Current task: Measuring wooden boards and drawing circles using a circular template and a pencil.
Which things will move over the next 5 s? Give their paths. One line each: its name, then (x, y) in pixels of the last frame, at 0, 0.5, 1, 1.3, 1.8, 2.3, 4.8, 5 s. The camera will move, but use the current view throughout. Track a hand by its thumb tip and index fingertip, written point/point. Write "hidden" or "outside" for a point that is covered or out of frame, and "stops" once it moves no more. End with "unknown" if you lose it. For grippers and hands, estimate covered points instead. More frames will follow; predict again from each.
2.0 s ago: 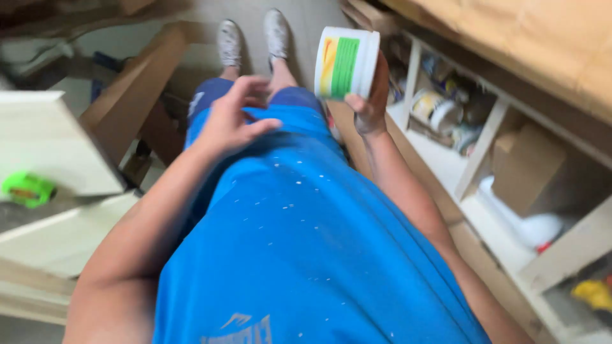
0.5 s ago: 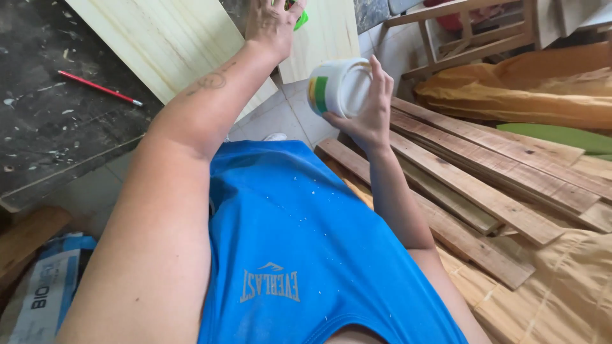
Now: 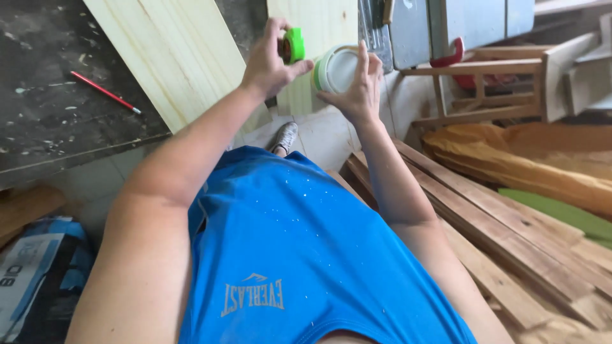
white plastic tub with green and yellow label: (338, 73) (348, 74) (348, 74) (348, 74) (349, 76) (348, 74) (205, 96) (214, 94)
green tape measure: (292, 45) (307, 127) (256, 147) (265, 137) (289, 109) (291, 110) (73, 139) (73, 139)
left hand: (314, 66)/(292, 32) (320, 137)/(298, 116) (265, 137)/(267, 138) (292, 114)/(286, 128) (314, 90)/(309, 103) (318, 90)/(313, 103) (213, 123)/(172, 74) (233, 129)/(198, 61)
right hand: (318, 94)/(364, 42) (323, 135)/(332, 129) (344, 116)/(358, 102) (346, 101)/(387, 55) (336, 100)/(376, 55) (336, 100)/(374, 56) (221, 136)/(215, 61) (251, 125)/(239, 73)

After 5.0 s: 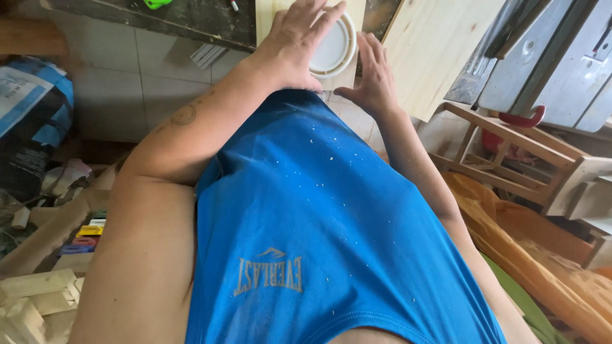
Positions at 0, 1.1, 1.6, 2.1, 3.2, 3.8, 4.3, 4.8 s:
white plastic tub with green and yellow label: (327, 42) (312, 46) (312, 45) (313, 42) (313, 42) (315, 32) (319, 36) (321, 35)
left hand: (323, 86)/(345, 2) (325, 85)/(318, 0) (328, 83)/outside (257, 14)/(252, 3) (257, 77)/(258, 46) (274, 60)/(278, 29) (280, 45)/(293, 18) (284, 46)/(292, 23)
right hand: (333, 90)/(357, 34) (338, 91)/(350, 49) (334, 91)/(350, 50) (340, 89)/(351, 50) (332, 88)/(352, 35) (328, 75)/(342, 28) stops

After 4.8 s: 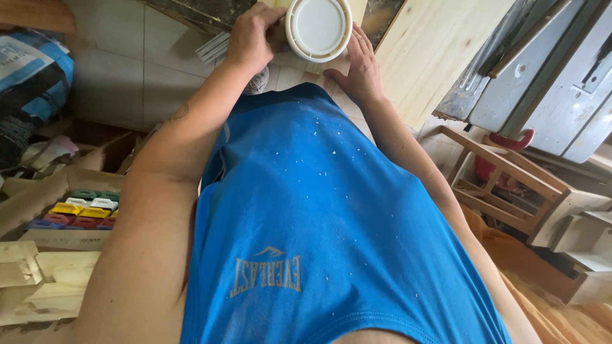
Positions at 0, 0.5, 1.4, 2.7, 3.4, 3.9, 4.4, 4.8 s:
green tape measure: outside outside outside outside outside outside outside (263, 96)
left hand: (281, 37)/(291, 14) (287, 36)/(290, 15) (266, 56)/(263, 34) (273, 50)/(279, 12) (265, 51)/(280, 10) (244, 20)/outside outside (271, 120)/(279, 79)
right hand: (323, 71)/(343, 27) (323, 71)/(343, 27) (322, 87)/(337, 40) (307, 77)/(344, 24) (306, 85)/(344, 24) (317, 88)/(352, 36) (327, 86)/(327, 85) (272, 101)/(279, 85)

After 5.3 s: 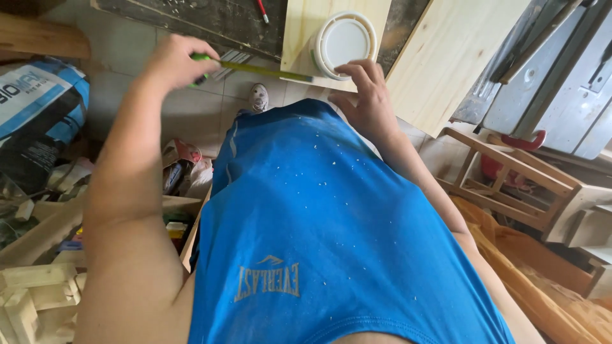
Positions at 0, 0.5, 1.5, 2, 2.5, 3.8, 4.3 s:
green tape measure: (198, 69) (194, 42) (196, 48) (274, 97) (393, 137) (475, 63) (473, 65)
left hand: (219, 65)/(219, 61) (225, 29)/(218, 29) (225, 33)/(219, 31) (292, 72)/(289, 79) (411, 106)/(406, 118) (333, 80)/(338, 65) (344, 74)/(336, 63)
right hand: (329, 94)/(337, 73) (327, 103)/(329, 61) (326, 103)/(330, 61) (368, 103)/(377, 84) (417, 104)/(397, 88) (407, 66)/(418, 80) (421, 69)/(405, 75)

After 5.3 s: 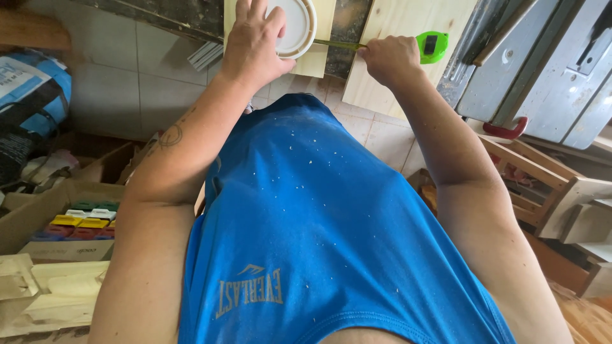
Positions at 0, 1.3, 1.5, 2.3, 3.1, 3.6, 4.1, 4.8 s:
green tape measure: (430, 47) (429, 46) (430, 46) (430, 45) (430, 44) (430, 44) (430, 44) (289, 109)
left hand: (291, 57)/(275, 34) (290, 56)/(272, 31) (292, 57)/(273, 32) (294, 62)/(272, 33) (296, 62)/(272, 32) (295, 63)/(272, 33) (295, 63)/(271, 32) (298, 123)/(304, 76)
right hand: (366, 49)/(373, 62) (363, 50)/(372, 60) (361, 49)/(375, 61) (359, 48)/(374, 63) (359, 48)/(374, 62) (359, 48)/(374, 61) (360, 47)/(374, 60) (330, 77)/(309, 75)

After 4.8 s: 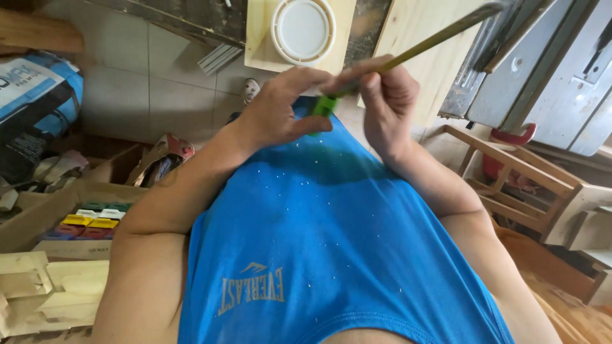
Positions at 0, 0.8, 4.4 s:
green tape measure: (323, 108) (153, 29) outside
left hand: (329, 122)/(335, 77) (167, 13)/(173, 14) unknown
right hand: (370, 78)/(346, 76) (288, 85)/(290, 46) (305, 62)/(284, 25)

